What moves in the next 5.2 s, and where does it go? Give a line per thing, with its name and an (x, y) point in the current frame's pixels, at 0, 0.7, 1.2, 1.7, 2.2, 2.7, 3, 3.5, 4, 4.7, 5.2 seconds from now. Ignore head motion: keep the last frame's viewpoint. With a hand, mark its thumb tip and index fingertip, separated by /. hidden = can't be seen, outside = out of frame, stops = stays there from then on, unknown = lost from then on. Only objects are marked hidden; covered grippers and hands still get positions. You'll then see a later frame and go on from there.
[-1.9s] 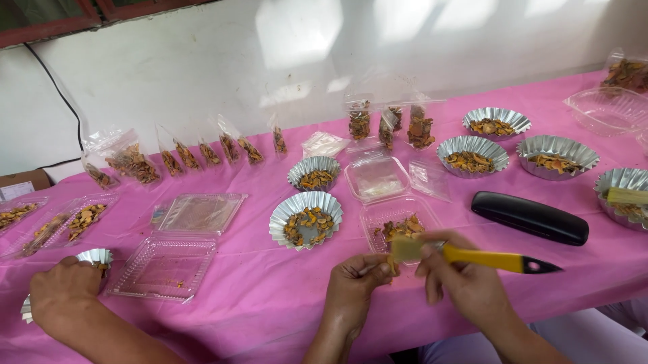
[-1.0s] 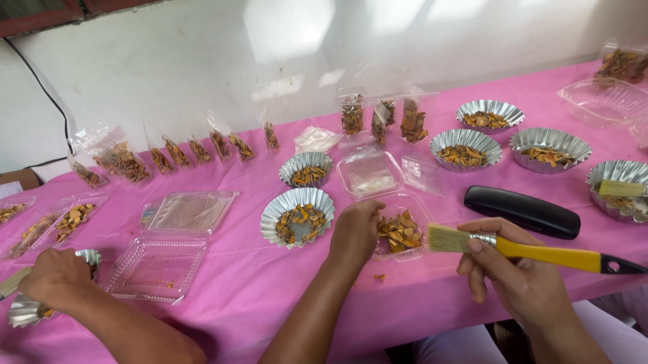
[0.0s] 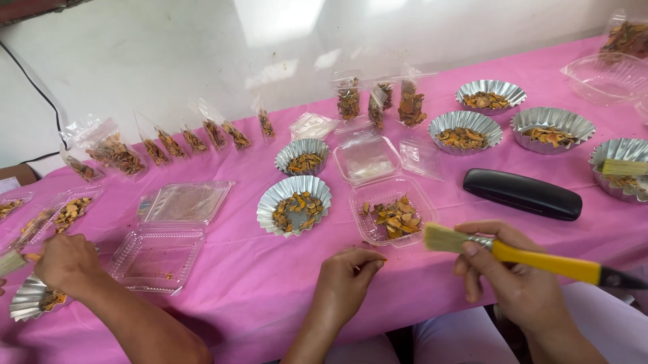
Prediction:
yellow-handled paintbrush: (526, 259) (488, 285) (491, 279) (495, 278) (487, 279) (445, 252) (426, 263) (446, 255) (455, 251) (450, 277) (429, 297)
dried orange-brown slice: hidden hidden hidden hidden (278, 198) (355, 240) (360, 242) (365, 247) (377, 253) (393, 262) (385, 266)
left hand: (381, 262)/(385, 260) (379, 212)/(391, 199) (281, 211)/(286, 208) (266, 203)/(276, 205) (278, 202)/(281, 196) (351, 244)/(352, 236) (358, 248)/(357, 239) (367, 258)/(367, 251) (375, 260)/(376, 253) (389, 272)/(386, 251) (390, 274)/(388, 264)
right hand: (466, 247)/(457, 233) (439, 282)/(425, 268) (441, 276)/(429, 263) (444, 273)/(432, 260) (437, 276)/(426, 261) (398, 246)/(390, 232) (386, 264)/(379, 258) (401, 255)/(392, 246) (409, 249)/(398, 240) (400, 259)/(406, 241) (396, 272)/(398, 253)

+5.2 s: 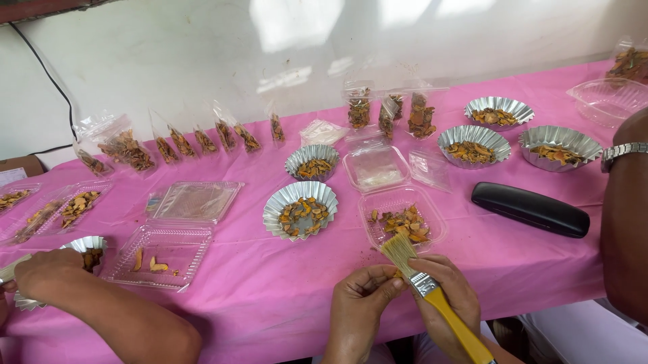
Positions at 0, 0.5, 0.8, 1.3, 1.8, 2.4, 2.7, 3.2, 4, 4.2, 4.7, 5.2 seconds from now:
yellow-handled paintbrush: (442, 306) (492, 292) (460, 295) (509, 286) (536, 286) (529, 285) (519, 287) (496, 284) (498, 273) (503, 278) (465, 283) (515, 301)
dried orange-brown slice: (398, 274) (393, 274) (391, 271) (406, 238) hidden hidden hidden hidden hidden hidden hidden hidden
small dried yellow-orange slice: hidden hidden hidden hidden hidden hidden hidden (349, 224) (403, 269) (399, 268) (418, 281) (406, 278)
left hand: (402, 282)/(400, 272) (391, 279)/(390, 270) (391, 279)/(388, 269) (408, 245)/(408, 238) (337, 205)/(348, 201) (303, 209)/(311, 209) (310, 214)/(309, 213) (347, 232)/(351, 230) (402, 277)/(404, 273) (396, 273)/(401, 268) (403, 282)/(404, 272) (398, 281)/(402, 281)
right hand: (409, 281)/(413, 261) (440, 271)/(438, 264) (418, 289)/(414, 293) (453, 278)/(444, 278) (477, 271)/(468, 267) (471, 271)/(461, 267) (465, 272)/(456, 271) (446, 281)/(436, 273) (440, 259)/(438, 246) (451, 262)/(441, 275) (420, 282)/(420, 295) (451, 278)/(444, 273)

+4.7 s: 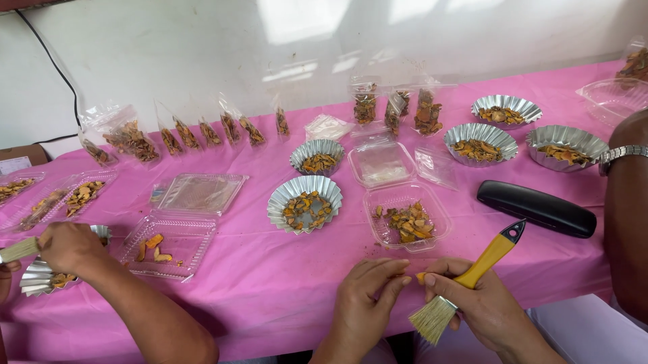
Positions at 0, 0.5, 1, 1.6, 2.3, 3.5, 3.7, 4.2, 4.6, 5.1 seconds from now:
yellow-handled paintbrush: (469, 280) (520, 298) (481, 317) (523, 292) (518, 295) (467, 282) (451, 288) (487, 275) (487, 296) (518, 290)
dried orange slice: hidden hidden hidden hidden hidden (389, 244) (401, 251) (404, 260) (399, 264) hidden
left hand: (407, 277)/(409, 267) (402, 277)/(406, 276) (404, 276)/(407, 279) (358, 199)/(365, 196) (315, 194)/(321, 192) (387, 243)/(387, 223) (402, 253)/(400, 235) (404, 260)/(404, 250) (398, 261)/(400, 253) (400, 222)/(412, 212)
right hand: (424, 278)/(423, 291) (456, 274)/(448, 269) (434, 300)/(429, 284) (472, 269)/(471, 269) (459, 272)/(456, 272) (421, 269)/(415, 268) (406, 273)/(403, 263) (435, 262)/(428, 254) (435, 271)/(434, 268) (461, 270)/(457, 263)

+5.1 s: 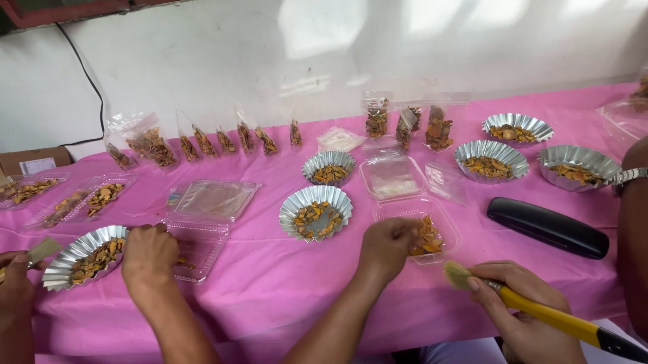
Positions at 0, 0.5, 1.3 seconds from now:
left hand: (410, 235)/(422, 225) (325, 220)/(330, 221) (308, 211)/(314, 188)

